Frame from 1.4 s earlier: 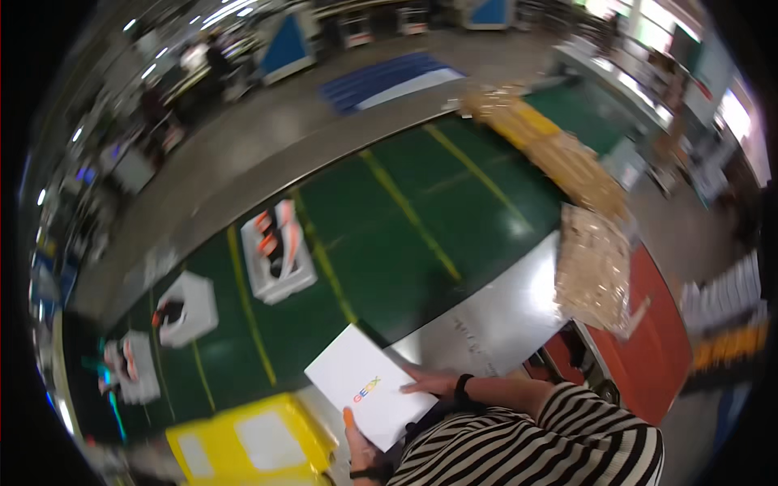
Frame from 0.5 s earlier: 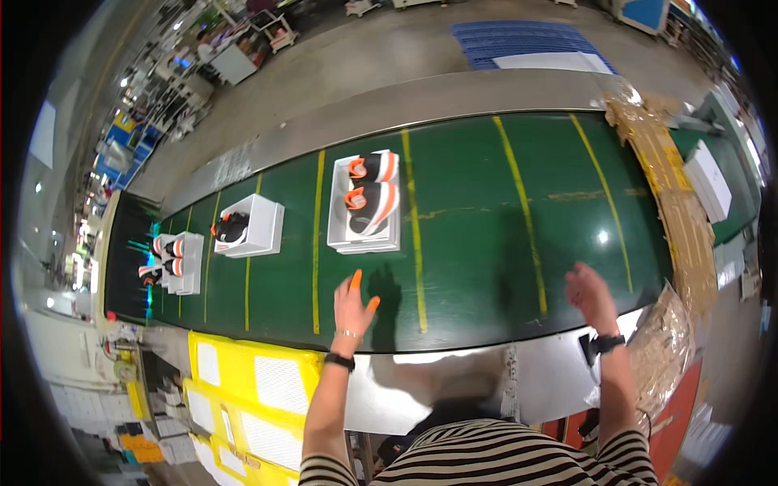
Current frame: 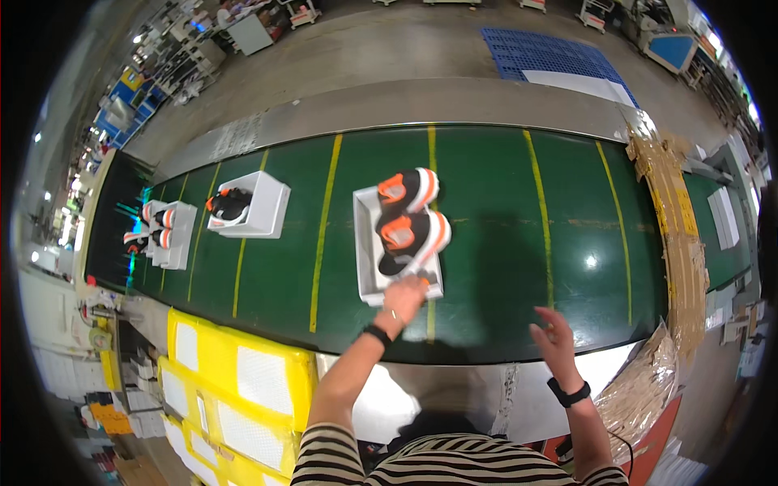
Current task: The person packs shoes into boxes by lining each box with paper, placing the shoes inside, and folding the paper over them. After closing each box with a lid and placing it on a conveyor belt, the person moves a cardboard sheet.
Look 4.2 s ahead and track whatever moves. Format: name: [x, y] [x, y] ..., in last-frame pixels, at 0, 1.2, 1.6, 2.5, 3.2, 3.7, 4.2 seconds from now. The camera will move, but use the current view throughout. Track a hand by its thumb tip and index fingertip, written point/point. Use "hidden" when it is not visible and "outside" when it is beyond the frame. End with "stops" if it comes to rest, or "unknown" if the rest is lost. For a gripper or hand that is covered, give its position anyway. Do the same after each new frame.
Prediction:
white shoe box: [394, 250] [421, 363] [432, 372] [383, 385] [368, 391] stops
black and orange sneaker: [407, 190] [593, 386] [588, 390] [579, 399] [582, 391] stops
black and orange sneaker: [413, 241] [560, 394] [557, 363] [555, 397] stops
white packing paper sheet: hidden hidden hidden hidden [274, 391] [346, 400] [380, 391]
left hand: [418, 296]/[417, 295] [437, 415]/[432, 402] [456, 417]/[449, 411] [411, 440]/[406, 430] [319, 408]/[318, 403] [269, 383]/[253, 382] [281, 394]/[273, 395]
right hand: [530, 333]/[534, 314] [551, 407]/[579, 379] [485, 394]/[488, 366] [507, 424]/[521, 386] [372, 430]/[368, 413] [460, 416]/[463, 390] [480, 372]/[498, 349]

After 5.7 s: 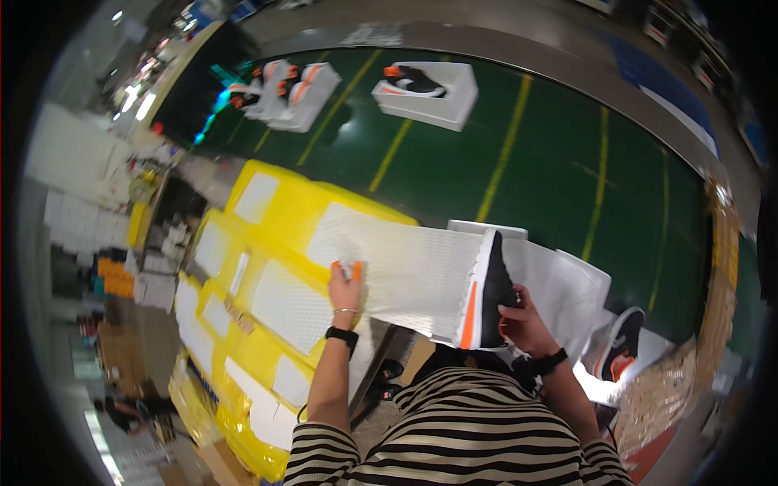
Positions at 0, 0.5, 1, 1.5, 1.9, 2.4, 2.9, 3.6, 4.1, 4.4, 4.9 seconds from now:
black and orange sneaker: [489, 292] [466, 287] hidden hidden hidden hidden hidden hidden hidden hidden hidden
black and orange sneaker: [620, 344] [620, 344] [620, 344] [620, 344] [623, 346] [634, 327] [510, 295] [500, 280] [506, 279] [515, 278] [495, 265]
white packing paper sheet: [444, 279] [442, 260] [503, 276] [507, 286] [518, 292] [519, 300] [531, 309] [548, 284] [554, 303] [559, 298] [517, 279]
left hand: [359, 263]/[346, 266] [404, 280]/[418, 268] [513, 314]/[511, 282] [486, 330]/[493, 318] [473, 320]/[467, 273] [506, 298]/[495, 255] [511, 295]/[502, 281] [513, 258]/[499, 254] [513, 264]/[499, 264] [511, 258]/[492, 267] [495, 249]/[489, 243]
right hand: [505, 309]/[514, 288] [474, 299]/[478, 281] [532, 284]/[539, 263] [497, 277]/[496, 256] [621, 345]/[641, 338] [613, 331]/[623, 308] [561, 306]/[567, 282] [545, 314]/[567, 300] [571, 332]/[567, 319] [561, 348]/[563, 332] [539, 296]/[538, 282]

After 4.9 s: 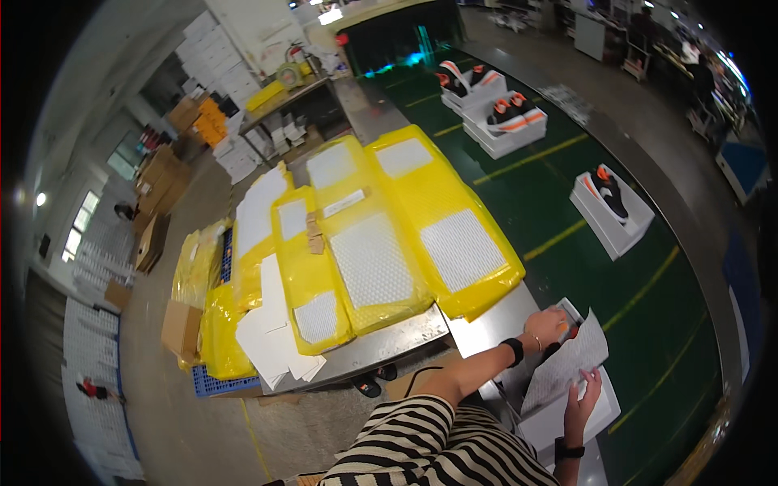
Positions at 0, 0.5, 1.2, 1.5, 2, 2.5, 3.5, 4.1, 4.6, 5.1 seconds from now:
white shoe box: [550, 355] [550, 355] [550, 355] [550, 355] [550, 355] [550, 355] [593, 385] hidden hidden hidden
white GEOX box lid: [577, 419] [577, 419] [577, 419] [583, 408] [591, 419] [570, 370] [605, 369] hidden hidden hidden
white packing paper sheet: [569, 362] [564, 347] [561, 346] [560, 350] [555, 357] hidden hidden hidden hidden hidden
white shoe box: [611, 213] [611, 213] [611, 213] [611, 213] [611, 213] [611, 213] [611, 213] [611, 213] [611, 213] [668, 267]
black and orange sneaker: [608, 196] [608, 196] [608, 196] [608, 196] [608, 196] [608, 196] [608, 196] [608, 196] [608, 196] [651, 260]
black and orange sneaker: hidden hidden hidden hidden hidden hidden hidden hidden [658, 226] [653, 253]
left hand: [566, 330]/[564, 323] [557, 331]/[563, 301] [551, 310]/[544, 287] [531, 374]/[553, 353] [547, 378]/[557, 348] [553, 369]/[563, 334] [533, 345]/[536, 359] [571, 382]/[568, 382] [601, 317]/[606, 290] [646, 303]/[643, 300]
right hand: [575, 385]/[580, 375] [557, 359]/[569, 340] [538, 364]/[555, 346] [522, 404]/[525, 391] [577, 439]/[587, 427] [565, 402]/[561, 391] [588, 421]/[579, 403] unknown

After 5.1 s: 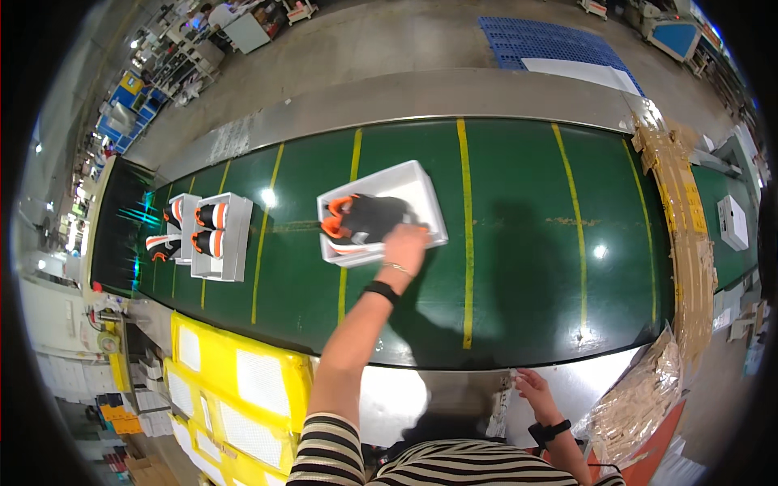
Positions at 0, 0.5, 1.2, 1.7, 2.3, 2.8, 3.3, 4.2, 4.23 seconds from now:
white shoe box: [383, 215] [496, 278] [472, 276] [444, 337] [360, 347] [416, 380] [424, 375] [379, 407] [379, 407]
white GEOX box lid: hidden hidden hidden hidden [486, 377] [505, 386] [518, 385] stops
black and orange sneaker: [365, 226] [485, 301] [505, 318] [594, 417] stops
black and orange sneaker: [367, 208] [478, 283] [490, 310] [598, 399] [566, 407] stops
white packing paper sheet: hidden hidden hidden hidden hidden hidden [279, 381] [361, 405] [360, 407]
left hand: [424, 239]/[418, 240] [448, 262]/[444, 248] [425, 313]/[434, 307] [410, 403]/[414, 399] [353, 412]/[359, 414] [392, 433]/[391, 419] [306, 400]/[305, 395] [316, 401]/[308, 393] [298, 393]/[285, 386]
right hand: [515, 382]/[514, 372] [452, 340]/[460, 308] [483, 336]/[483, 310] [577, 431]/[592, 410] [465, 420]/[467, 408] [475, 441]/[477, 432] [458, 411]/[462, 385] [462, 415]/[459, 401] [473, 412]/[471, 399]

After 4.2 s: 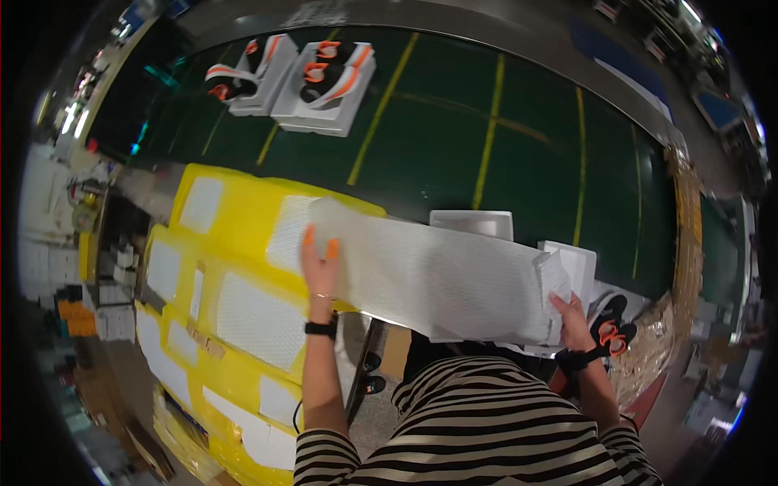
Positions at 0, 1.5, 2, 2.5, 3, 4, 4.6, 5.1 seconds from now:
black and orange sneaker: [617, 339] [621, 343] [611, 296] [445, 276] hidden hidden hidden hidden
black and orange sneaker: [605, 321] [605, 321] [605, 321] [605, 321] [605, 321] [614, 300] [465, 255] [466, 259]
white packing paper sheet: [435, 273] [459, 269] [448, 270] [388, 269] [474, 266] [493, 268] [501, 258] [489, 265]
left hand: [352, 251]/[337, 239] [307, 263]/[307, 265] [308, 264]/[305, 262] [317, 275]/[337, 267] [457, 273]/[444, 240] [487, 294]/[490, 273] [459, 252]/[445, 256] [465, 257]/[452, 252]
right hand: [551, 296]/[547, 284] [613, 336]/[624, 334] [602, 317]/[621, 304] [449, 286]/[461, 270] [496, 271]/[513, 252] [594, 329]/[599, 327] [509, 329]/[495, 329] [485, 282]/[491, 268]

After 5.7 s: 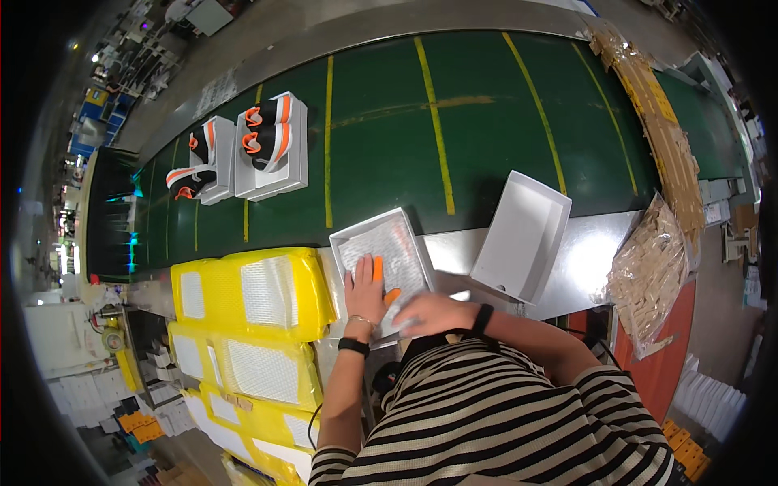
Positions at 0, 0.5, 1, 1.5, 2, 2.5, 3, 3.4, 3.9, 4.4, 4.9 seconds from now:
white shoe box: [383, 277] [383, 277] [383, 277] [379, 282] [403, 286] [626, 311] [673, 402] [673, 402] hidden hidden hidden
white GEOX box lid: [521, 237] [549, 238] [399, 279] [378, 277] [407, 281] [645, 311] [681, 402] [681, 402] hidden hidden hidden
white shoe box: [271, 148] [271, 148] [271, 148] [271, 148] [271, 148] [271, 148] [271, 148] [271, 148] [311, 145] [392, 227] [422, 228]
pair of black and orange sneakers: [266, 132] [266, 132] [266, 132] [266, 132] [266, 132] [266, 132] [266, 132] [266, 132] [315, 127] [403, 192] [500, 207]
left hand: [393, 284]/[376, 256] [430, 284]/[412, 255] [391, 294]/[357, 275] [355, 298]/[341, 283] [375, 296]/[386, 294] [505, 264]/[506, 254] [483, 289]/[484, 281] [444, 251]/[438, 234] [334, 185]/[326, 166] [431, 289]/[432, 283] [459, 292]/[461, 282]
right hand: [414, 333]/[396, 313] [519, 276]/[524, 257] [460, 288]/[451, 274] [406, 273]/[420, 253] [418, 296]/[435, 263] [611, 354]/[608, 330] [660, 355]/[670, 359] [498, 278]/[493, 254] [519, 257]/[520, 241] [439, 226]/[416, 207] [541, 249]/[551, 218]

